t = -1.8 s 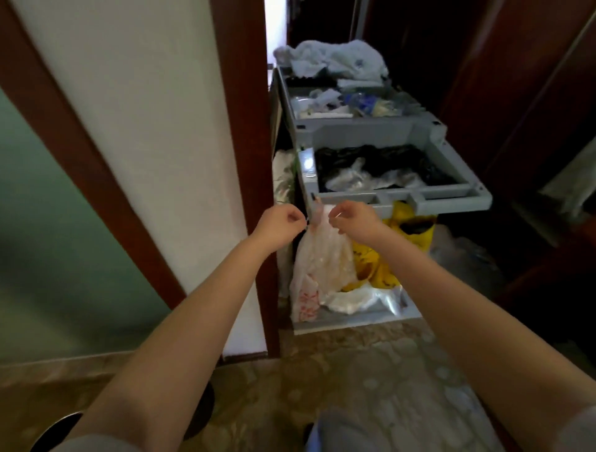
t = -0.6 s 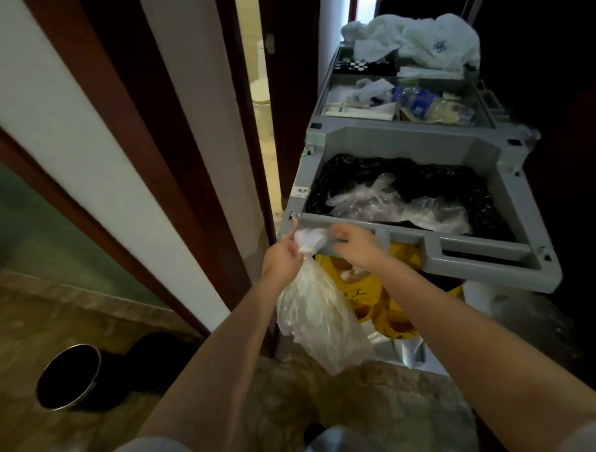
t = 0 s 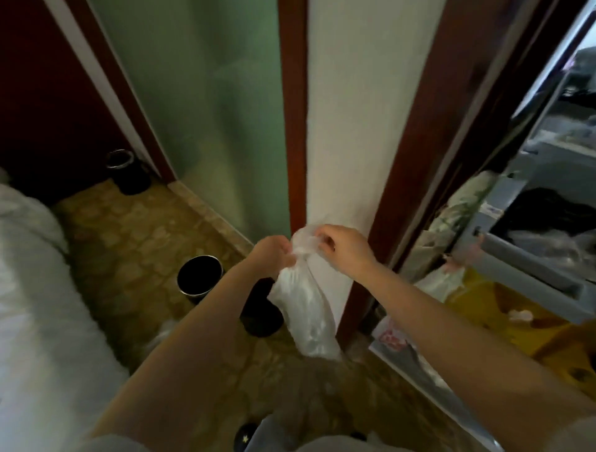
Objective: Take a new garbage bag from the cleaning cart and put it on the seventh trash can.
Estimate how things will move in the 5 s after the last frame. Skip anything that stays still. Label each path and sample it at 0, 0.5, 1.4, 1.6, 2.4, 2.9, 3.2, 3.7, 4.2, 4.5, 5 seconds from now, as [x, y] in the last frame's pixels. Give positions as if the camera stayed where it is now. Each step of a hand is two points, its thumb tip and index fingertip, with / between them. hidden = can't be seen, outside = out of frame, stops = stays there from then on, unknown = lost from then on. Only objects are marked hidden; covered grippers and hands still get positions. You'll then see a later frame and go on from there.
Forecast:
clear plastic bin liner: [304, 296] [233, 259] [255, 270] [258, 278] [262, 284] [258, 287] [257, 286] [252, 293] [252, 287] [253, 290] [253, 292]
left hand: [293, 257]/[286, 260] [210, 228]/[208, 232] [248, 266]/[247, 269] [250, 274]/[249, 276] [251, 295]/[249, 295] [246, 287]/[242, 290] [253, 283]/[249, 282] [249, 292]/[247, 289] [240, 285]/[223, 274] [251, 290]/[251, 279] [232, 313]/[232, 312]
right hand: [319, 243]/[317, 236] [216, 245]/[225, 241] [260, 276]/[258, 278] [262, 283]/[262, 285] [259, 290]/[263, 282] [270, 283]/[273, 286] [260, 283]/[269, 277] [254, 288]/[249, 273] [264, 277]/[266, 277] [258, 289]/[259, 292] [270, 315]/[269, 316]

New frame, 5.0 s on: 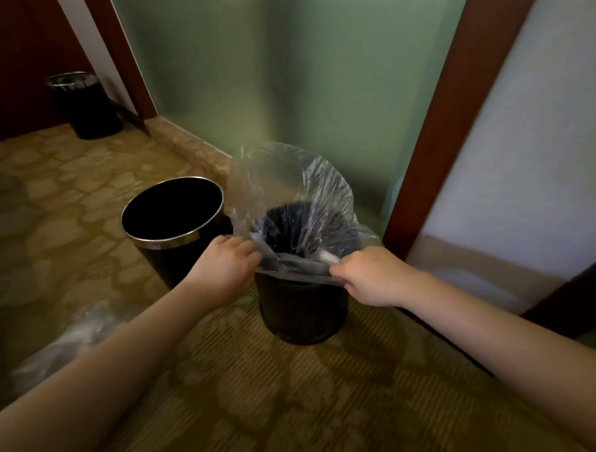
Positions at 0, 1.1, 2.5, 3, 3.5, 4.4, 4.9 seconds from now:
clear plastic bin liner: [298, 224] [295, 246] [313, 249] [302, 237] [288, 235] [308, 263] [312, 268]
left hand: [245, 275]/[246, 271] [296, 275]/[287, 281] [293, 207]/[282, 214] [271, 220]/[263, 233] [266, 244]/[249, 251] [300, 295]/[267, 271] [289, 257]/[274, 245]
right hand: [347, 277]/[344, 281] [332, 266]/[332, 265] [346, 219]/[343, 224] [329, 201]/[336, 204] [294, 264]/[288, 256] [341, 316]/[332, 309] [339, 232]/[339, 234]

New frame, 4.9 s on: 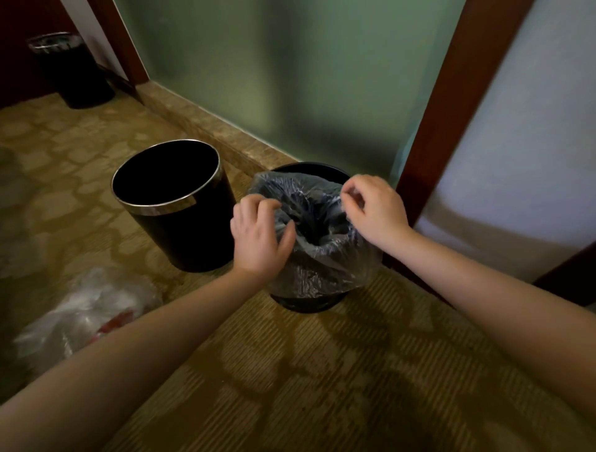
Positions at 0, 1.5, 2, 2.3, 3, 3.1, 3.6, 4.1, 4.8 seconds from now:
clear plastic bin liner: [315, 231] [310, 230] [317, 222] [308, 218] [312, 215] [312, 215] [311, 210] [305, 211] [311, 209]
left hand: [291, 220]/[274, 208] [296, 167]/[280, 175] [311, 207]/[300, 213] [297, 225]/[293, 227] [306, 252]/[301, 249] [306, 247]/[298, 250] [322, 248]/[310, 234] [325, 253]/[344, 230] [300, 270]/[283, 251]
right hand: [344, 192]/[344, 195] [339, 186]/[334, 191] [322, 156]/[318, 154] [314, 199]/[315, 201] [349, 235]/[350, 236] [352, 247]/[354, 244] [350, 232]/[353, 234] [325, 213]/[310, 214] [317, 260]/[325, 249]

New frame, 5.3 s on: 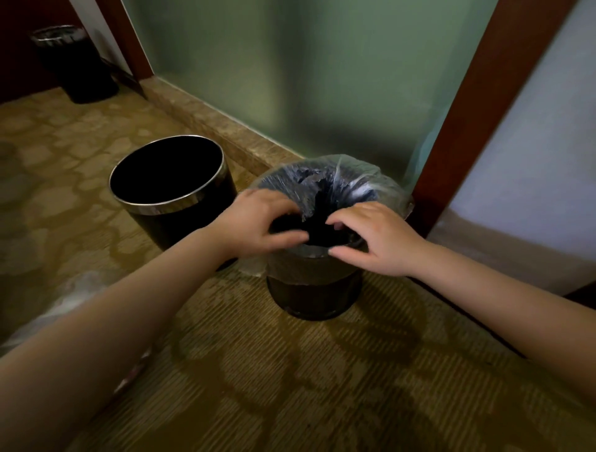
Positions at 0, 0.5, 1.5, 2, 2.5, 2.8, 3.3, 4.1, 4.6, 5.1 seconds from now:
clear plastic bin liner: [321, 210] [319, 211] [320, 217] [321, 222] [316, 219] [312, 211] [313, 212] [316, 194] stops
black trash can sleeve with silver rim: [175, 194] [175, 194] [175, 194] [175, 194] [175, 194] [175, 194] [175, 194] [177, 202] [157, 201] [92, 110]
left hand: [309, 234]/[298, 212] [281, 184]/[267, 200] [300, 201]/[300, 195] [311, 197]/[309, 162] [350, 197]/[335, 216] [363, 253]/[353, 256] [325, 243]/[312, 235] [128, 188]/[116, 172] [111, 229]/[81, 198] [5, 132]/outside
right hand: [328, 247]/[324, 222] [295, 262]/[291, 249] [336, 218]/[331, 210] [358, 170]/[367, 165] [384, 166]/[379, 167] [369, 204]/[373, 206] [341, 189]/[355, 162] [197, 167]/[218, 148] [197, 190]/[209, 162] [179, 107]/[194, 66]

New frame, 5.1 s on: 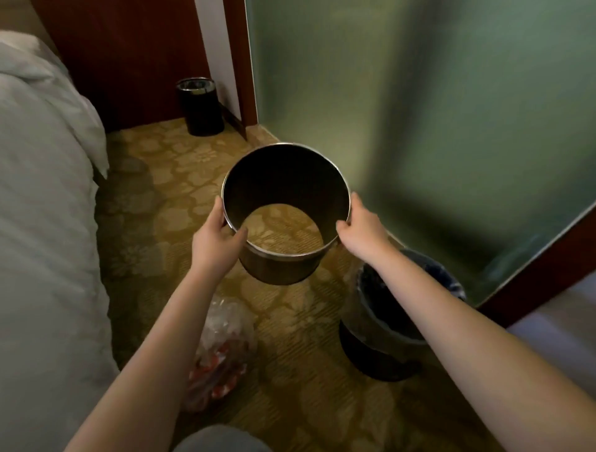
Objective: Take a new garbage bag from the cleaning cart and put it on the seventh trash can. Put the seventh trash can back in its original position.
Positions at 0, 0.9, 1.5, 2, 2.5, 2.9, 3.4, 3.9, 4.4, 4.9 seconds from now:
black trash can sleeve with silver rim: [285, 212] [478, 253] [435, 288] [412, 314] stops
tied clear garbage bag with red waste: [219, 356] [219, 356] [219, 356] [219, 356] [219, 356] [219, 356] [210, 355] [243, 320] [330, 149] hidden
left hand: [246, 228]/[218, 191] [424, 205]/[416, 191] [388, 253]/[375, 232] [368, 304]/[356, 278] [293, 290]/[282, 283] [193, 336]/[179, 331] [196, 347]/[197, 352] [227, 275]/[228, 282] [282, 123]/[260, 105] unknown
right hand: [340, 219]/[351, 190] [570, 226]/[555, 231] [493, 267]/[496, 246] [455, 318]/[464, 294] [356, 299]/[348, 293] [274, 317]/[271, 315] [237, 321]/[232, 315] [253, 287]/[239, 252] [315, 130]/[325, 117] unknown

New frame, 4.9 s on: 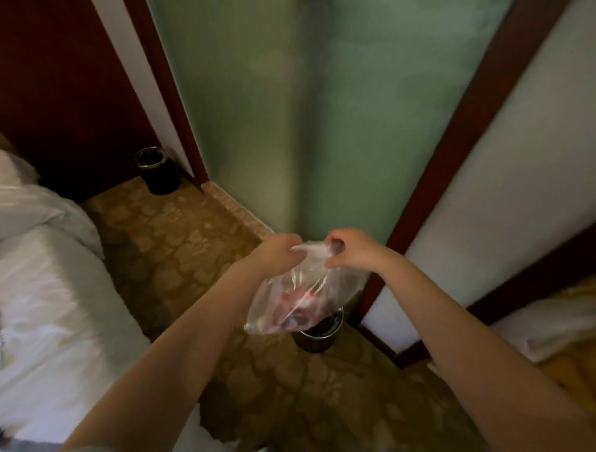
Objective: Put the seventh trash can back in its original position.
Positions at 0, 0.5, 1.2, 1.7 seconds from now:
tied clear garbage bag with red waste: [303, 294] outside outside outside
left hand: [303, 250]/[297, 254] outside/[563, 328] outside outside
right hand: [322, 267]/[323, 249] outside outside outside

